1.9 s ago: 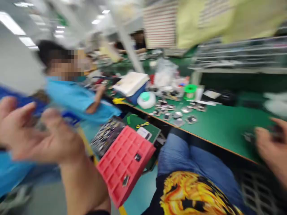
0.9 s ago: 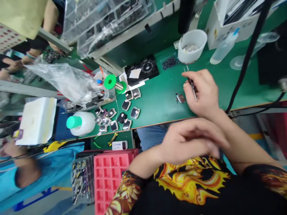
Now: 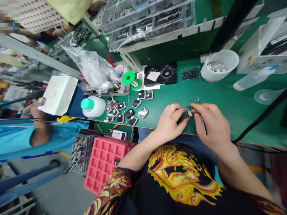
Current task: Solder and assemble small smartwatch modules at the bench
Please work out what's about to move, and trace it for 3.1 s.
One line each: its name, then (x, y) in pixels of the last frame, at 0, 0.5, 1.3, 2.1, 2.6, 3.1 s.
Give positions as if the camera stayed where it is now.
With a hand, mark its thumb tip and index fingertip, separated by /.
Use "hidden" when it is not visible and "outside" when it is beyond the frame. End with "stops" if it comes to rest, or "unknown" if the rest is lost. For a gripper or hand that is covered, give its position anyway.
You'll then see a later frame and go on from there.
metal tweezers: (202, 119) (195, 116) (199, 115) (200, 116) (199, 114) (203, 117)
left hand: (187, 118)/(187, 113) (185, 115)/(187, 116) (187, 115)/(193, 113) (183, 118)/(186, 119) stops

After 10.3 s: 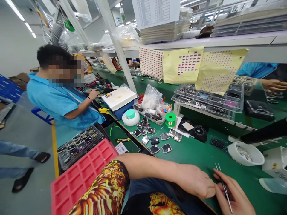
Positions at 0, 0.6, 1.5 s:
left hand: (209, 194)/(206, 191) (211, 194)/(207, 189) (197, 154)/(197, 156)

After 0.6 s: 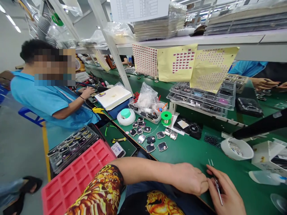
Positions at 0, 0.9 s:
left hand: (205, 188)/(201, 184) (191, 151)/(192, 153)

